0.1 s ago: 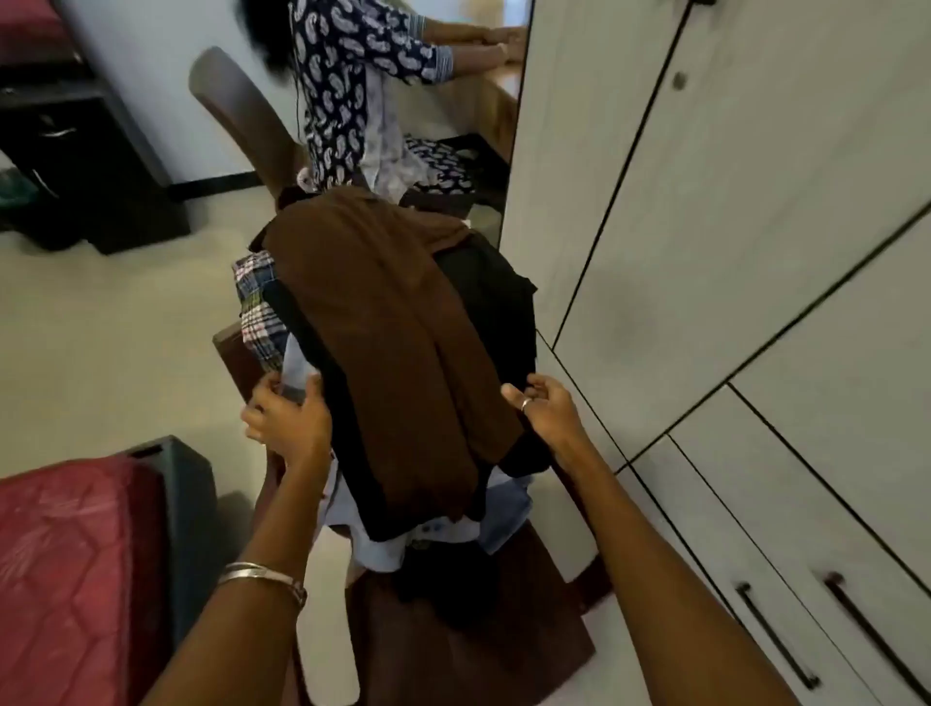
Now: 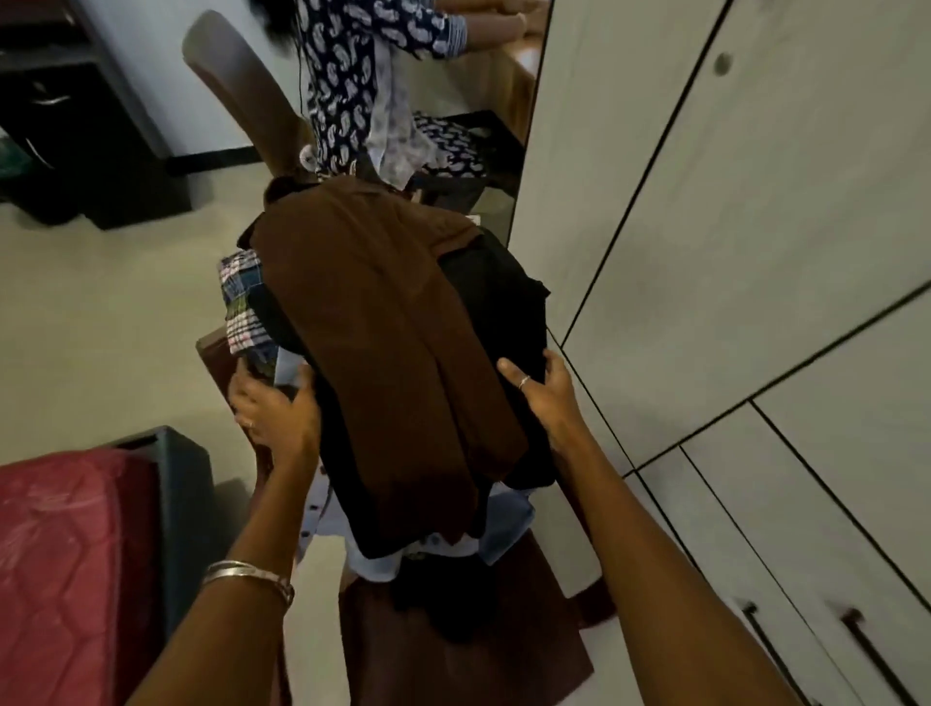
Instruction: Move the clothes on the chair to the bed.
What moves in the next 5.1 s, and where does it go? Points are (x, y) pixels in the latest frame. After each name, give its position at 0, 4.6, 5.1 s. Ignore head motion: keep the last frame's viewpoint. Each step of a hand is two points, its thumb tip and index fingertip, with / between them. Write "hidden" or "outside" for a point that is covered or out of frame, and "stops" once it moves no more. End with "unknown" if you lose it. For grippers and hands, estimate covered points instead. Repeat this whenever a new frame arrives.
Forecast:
pile of clothes: (400, 371) outside outside
brown polo shirt: (393, 342) hidden outside

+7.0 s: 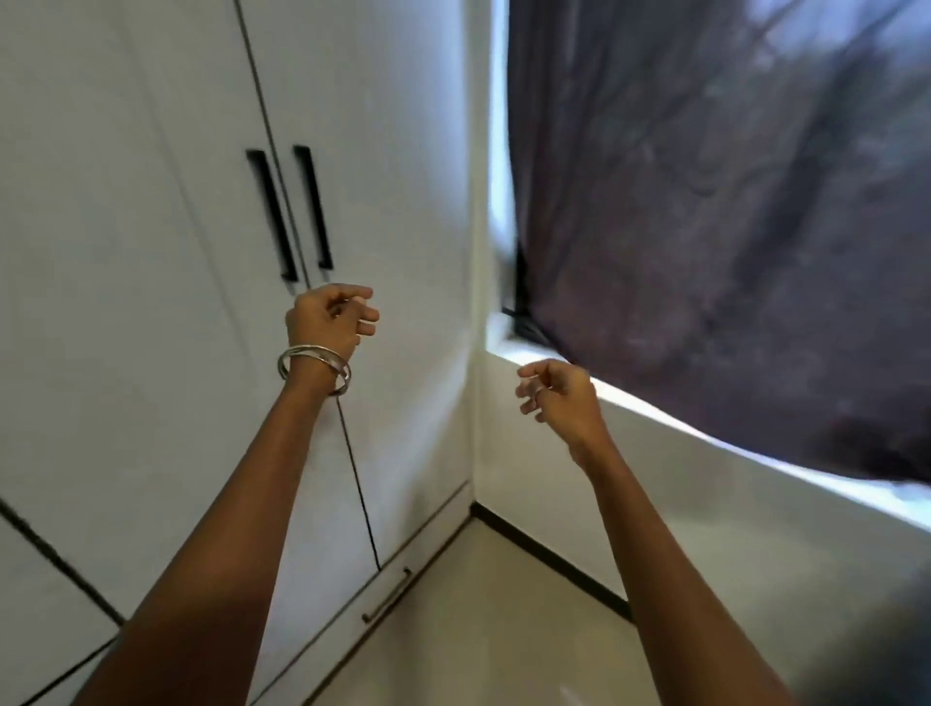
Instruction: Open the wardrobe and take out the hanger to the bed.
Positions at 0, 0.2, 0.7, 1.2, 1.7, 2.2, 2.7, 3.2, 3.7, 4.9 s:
white wardrobe door with keyhole: (393, 277) (393, 277) (389, 199) (419, 205) (532, 193) (568, 195) (483, 329) stops
white wardrobe door with black handle: (160, 306) (160, 306) (160, 306) (160, 306) (160, 306) (160, 306) (160, 306) (167, 220) (263, 277) outside
left hand: (354, 305)/(371, 299) (277, 220)/(288, 213) (270, 167)/(276, 150) (326, 148)/(330, 143) (548, 199)/(558, 162) (580, 236)/(584, 204) (360, 192)/(370, 182) (257, 191)/(280, 202) (283, 212)/(327, 240) unknown
right hand: (544, 399)/(520, 384) (446, 328)/(422, 323) (318, 245)/(313, 241) (389, 241)/(385, 258) (578, 241)/(568, 243) (622, 233)/(611, 236) (452, 238)/(444, 235) (290, 248)/(273, 267) (332, 299)/(318, 308) outside

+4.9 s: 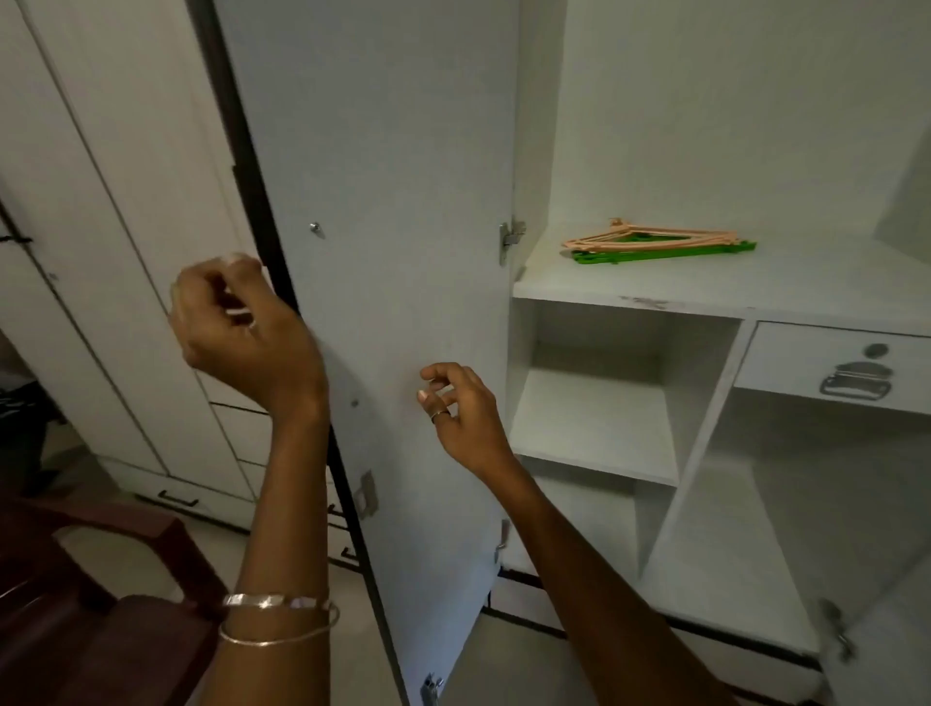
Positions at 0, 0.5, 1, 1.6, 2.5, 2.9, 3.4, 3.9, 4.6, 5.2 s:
white wardrobe door with black handle: (407, 306) (354, 294) (354, 294) (354, 294) (354, 294) hidden hidden hidden hidden hidden
bunch of peach and green hangers: (655, 243) (655, 243) (655, 243) (649, 249) (774, 213) outside outside hidden hidden hidden
left hand: (220, 261)/(251, 274) (602, 225)/(595, 239) (632, 242)/(630, 248) (619, 208)/(618, 211) (647, 192)/(620, 195) (858, 224)/(852, 229) outside unknown
right hand: (423, 390)/(424, 375) (628, 315)/(621, 313) (735, 259)/(725, 258) (667, 242)/(672, 231) (811, 210)/(822, 210) outside outside unknown

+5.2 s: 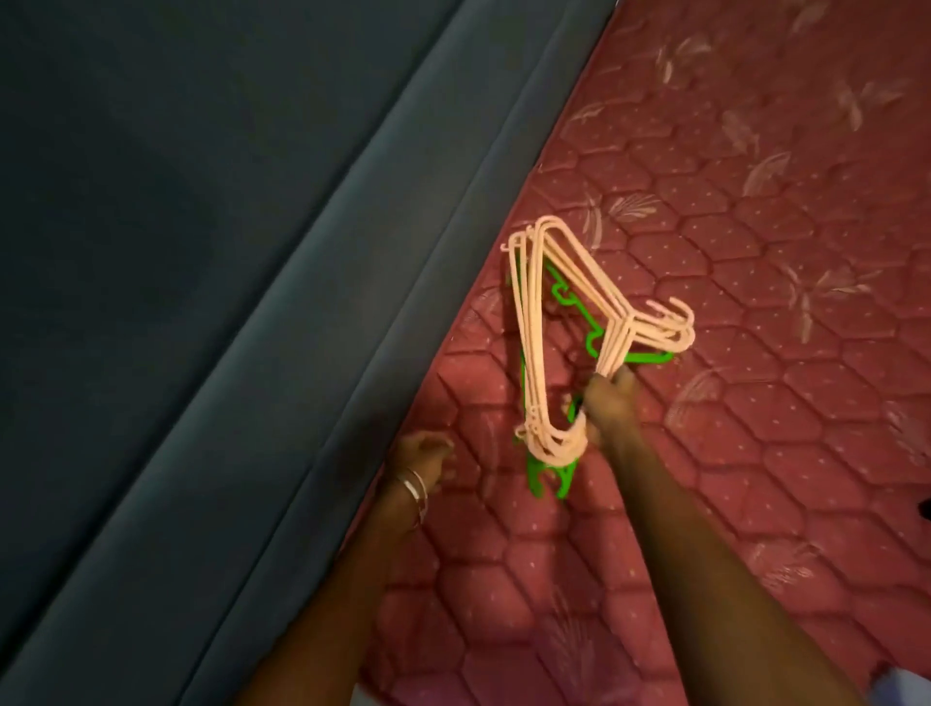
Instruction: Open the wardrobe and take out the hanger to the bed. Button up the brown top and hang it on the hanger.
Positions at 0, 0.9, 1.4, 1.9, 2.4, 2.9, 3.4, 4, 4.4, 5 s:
bunch of peach and green hangers: (570, 342) (527, 306) stops
left hand: (447, 447)/(453, 446) (466, 419)/(475, 415) (739, 548)/(759, 550) outside outside outside outside/(844, 637) (725, 625)/(820, 557) (802, 671)/(824, 648) outside
right hand: (586, 385)/(587, 370) (572, 425)/(562, 434) outside outside outside outside outside outside unknown

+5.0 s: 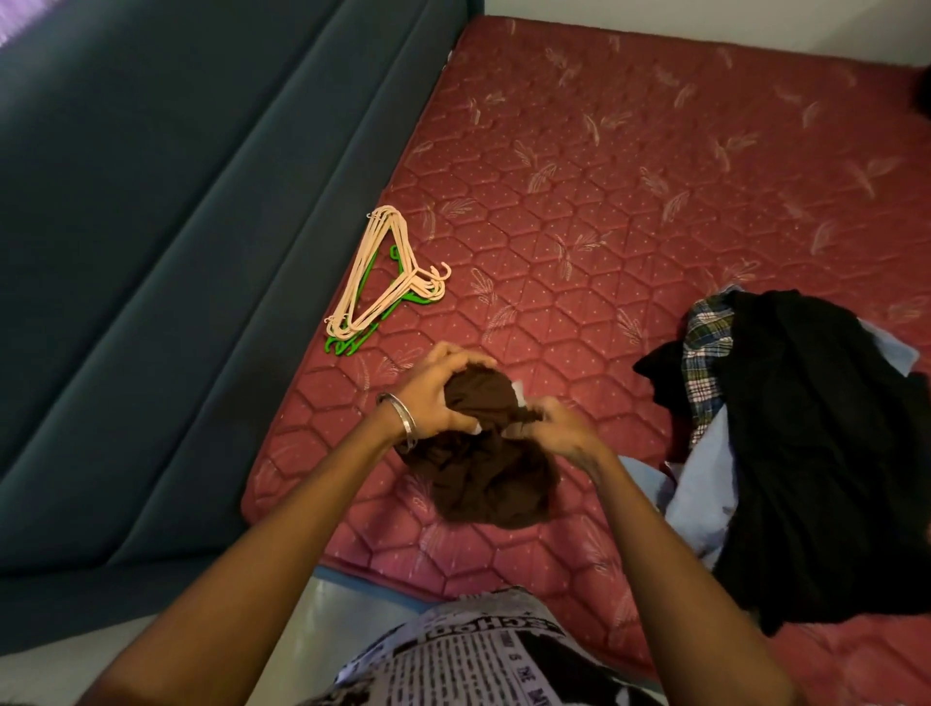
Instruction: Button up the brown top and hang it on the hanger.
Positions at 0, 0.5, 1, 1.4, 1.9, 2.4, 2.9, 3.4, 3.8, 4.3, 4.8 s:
brown polo shirt: (483, 451) (509, 419) (499, 401) (519, 429) (503, 425) (494, 383) (516, 504) (476, 470) (482, 483) (468, 488) (491, 498)
left hand: (478, 431)/(491, 358) (472, 431)/(474, 404) (408, 338)/(397, 314) (435, 495)/(443, 466) (392, 395)/(388, 384) (366, 354)/(364, 337) (358, 420)/(372, 412) (411, 393)/(395, 367) (406, 468)/(394, 466) (367, 513)/(358, 502) (465, 380)/(450, 377)
right hand: (504, 436)/(504, 429) (553, 321)/(564, 313) (617, 322)/(609, 289) (603, 362)/(593, 345) (558, 389)/(561, 322) (641, 351)/(649, 332) (601, 440)/(585, 419) (551, 382)/(562, 377) (537, 479)/(542, 480) (556, 528)/(575, 528) (481, 365)/(482, 363)

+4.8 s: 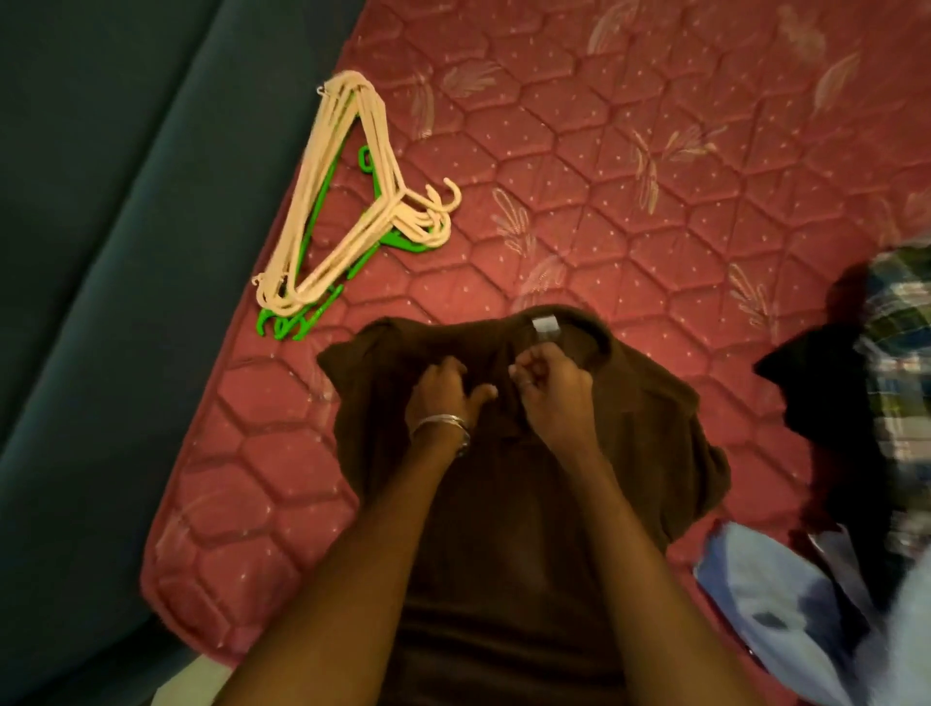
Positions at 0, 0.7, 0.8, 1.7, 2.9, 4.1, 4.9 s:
brown polo shirt: (509, 502) (502, 498) (502, 498) (502, 498) (499, 523) (495, 516) (494, 498)
peach plastic hanger: hidden (351, 189) (356, 186) (472, 394) (603, 211) (589, 327) (569, 295)
left hand: (487, 383)/(461, 373) (262, 233)/(269, 233) (261, 240)/(266, 240) (416, 331)/(440, 327) (475, 384)/(447, 356) (512, 321)/(514, 293) (450, 499)/(481, 437)
right hand: (517, 368)/(520, 365) (378, 168)/(405, 179) (379, 163)/(404, 177) (535, 387)/(556, 397) (671, 256)/(669, 248) (618, 324)/(621, 326) (605, 500)/(635, 495)

